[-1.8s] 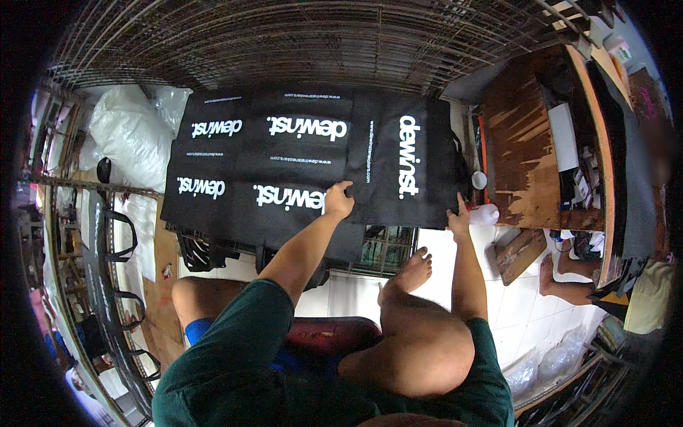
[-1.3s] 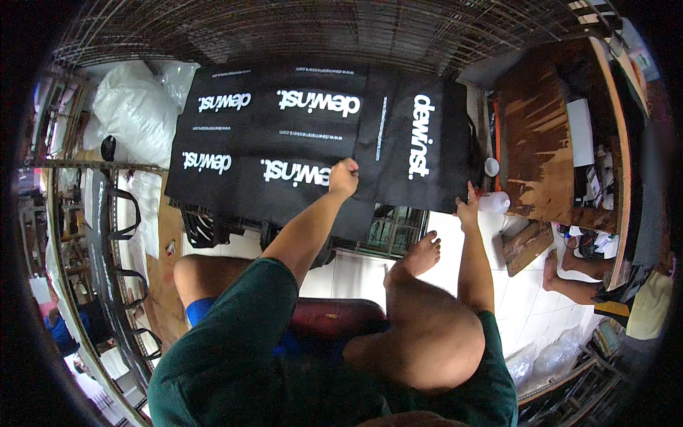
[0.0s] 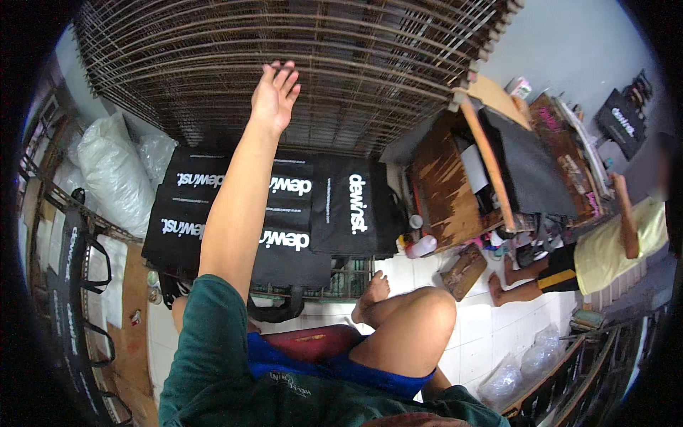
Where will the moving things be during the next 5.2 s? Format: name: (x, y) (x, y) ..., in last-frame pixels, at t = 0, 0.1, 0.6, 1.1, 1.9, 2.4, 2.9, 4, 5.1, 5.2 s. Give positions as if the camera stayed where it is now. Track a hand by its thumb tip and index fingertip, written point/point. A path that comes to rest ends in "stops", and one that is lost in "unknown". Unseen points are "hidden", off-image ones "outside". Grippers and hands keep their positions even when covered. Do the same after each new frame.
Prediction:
metal wire drying tray: (280, 107) (281, 116) (255, 200) (265, 208) (262, 216) stops
black tote bag with white logo: hidden hidden hidden (582, 163) (561, 160) (201, 223) (150, 188) (193, 177) (201, 175) (202, 174)
left hand: (266, 67)/(278, 67) (277, 79)/(287, 79) (279, 261)/(286, 263) (273, 275)/(274, 281) (330, 285)/(346, 281) (152, 267)/(160, 253) (95, 222)/(100, 212) (166, 227)/(157, 218) (173, 244)/(156, 242) (171, 248)/(152, 247)
right hand: (416, 325)/(425, 322) (424, 339)/(433, 336) (468, 353)/(470, 346) (549, 295)/(549, 288) (598, 139)/(613, 113) (276, 163)/(298, 127) (207, 155)/(216, 132) (244, 191)/(248, 179) (249, 190)/(252, 177) (251, 191)/(254, 179)

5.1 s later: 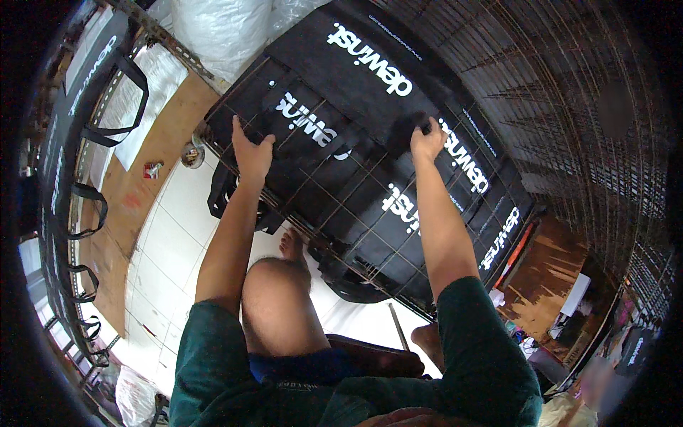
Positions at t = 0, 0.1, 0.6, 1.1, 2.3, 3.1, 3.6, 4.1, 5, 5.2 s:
black tote bag with white logo: hidden hidden hidden hidden hidden (602, 366) hidden (477, 331) (295, 127) (301, 124)
left hand: (267, 137)/(237, 117) (262, 144)/(227, 126) (248, 235)/(234, 204) (392, 386)/(403, 362) (372, 341)/(370, 309) (403, 342)/(402, 322) (535, 413)/(536, 403) (164, 108)/(254, 54) (216, 170)/(214, 151) (218, 166)/(216, 145)
right hand: (419, 131)/(433, 119) (425, 140)/(439, 129) (487, 291)/(495, 268) (494, 419)/(514, 407) (509, 416)/(536, 399) (575, 397)/(577, 390) unknown

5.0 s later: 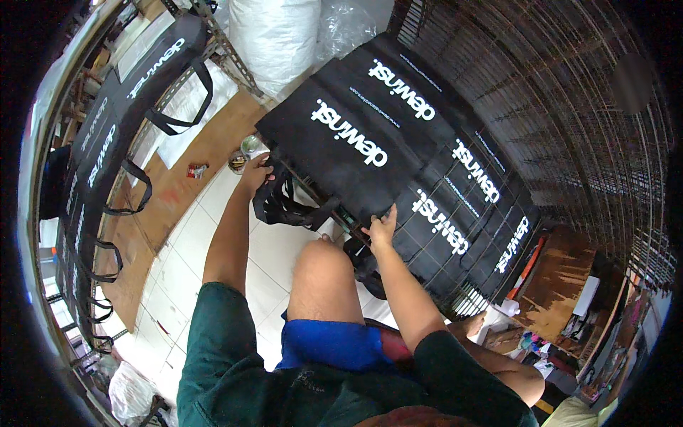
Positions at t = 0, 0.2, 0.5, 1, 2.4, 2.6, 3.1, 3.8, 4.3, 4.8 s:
left hand: (272, 169)/(270, 154) (275, 165)/(273, 148) (276, 168)/(275, 152) (275, 166)/(272, 150) (294, 261)/(274, 247) (286, 265)/(272, 251) (278, 286)/(274, 276) (404, 348)/(403, 335) (406, 338)/(400, 324) (414, 342)/(402, 332)
right hand: (373, 217)/(393, 203) (374, 218)/(396, 206) (378, 216)/(398, 204) (375, 217)/(396, 207) (383, 224)/(397, 217) (403, 239)/(412, 234) (435, 278)/(439, 274) (515, 385)/(533, 361) (487, 408)/(512, 385) (486, 405)/(508, 381)

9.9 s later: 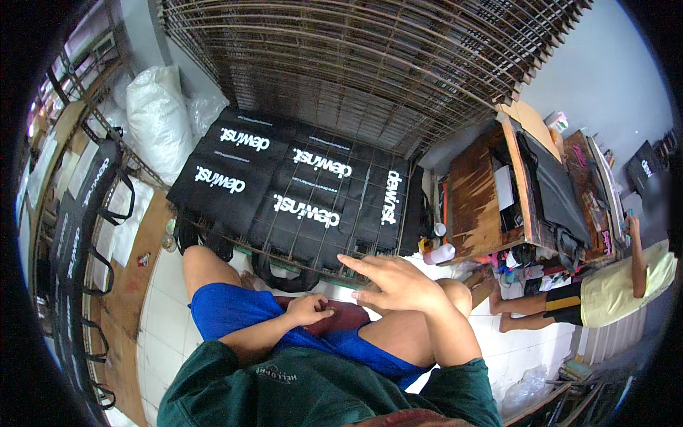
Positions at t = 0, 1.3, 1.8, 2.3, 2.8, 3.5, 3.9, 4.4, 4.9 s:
black tote bag with white logo: hidden (607, 207) (589, 195) (478, 236) (317, 146) (317, 159) stops
left hand: (332, 314)/(323, 302) (317, 292)/(312, 285) (387, 280)/(389, 265) (344, 216)/(368, 203) (247, 120)/(258, 127) (286, 190)/(281, 183) (284, 196)/(278, 190) (281, 201)/(275, 193) (281, 201)/(277, 197)
right hand: (359, 296)/(343, 257) (611, 263)/(586, 265) (643, 221)/(647, 218) (590, 219)/(597, 176) (402, 126)/(402, 118) (369, 206)/(378, 199) stops

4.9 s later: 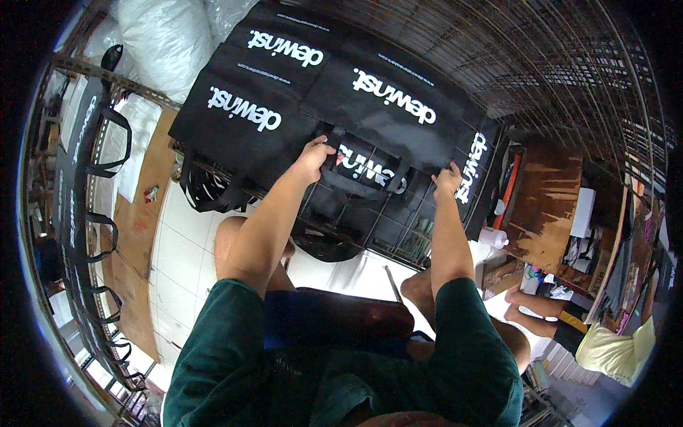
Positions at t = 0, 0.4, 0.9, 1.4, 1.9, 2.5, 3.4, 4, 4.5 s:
black tote bag with white logo: (393, 98) (394, 99) (398, 104) (398, 104) (398, 104) (400, 103) (407, 112) (495, 188) (495, 188)
left hand: (334, 151)/(326, 138) (331, 160)/(313, 136) (384, 244)/(385, 191) (359, 310)/(366, 278) (380, 232)/(368, 207) (370, 141)/(369, 140) (374, 158)/(360, 142) (212, 291)/(221, 253) (290, 350)/(293, 322)
right hand: (442, 171)/(451, 163) (439, 172)/(449, 164) (442, 176)/(452, 170) (484, 284)/(492, 243) (414, 413)/(408, 396) (442, 402)/(442, 380) (443, 403)/(444, 382) (436, 407)/(443, 394) (446, 395)/(457, 378)

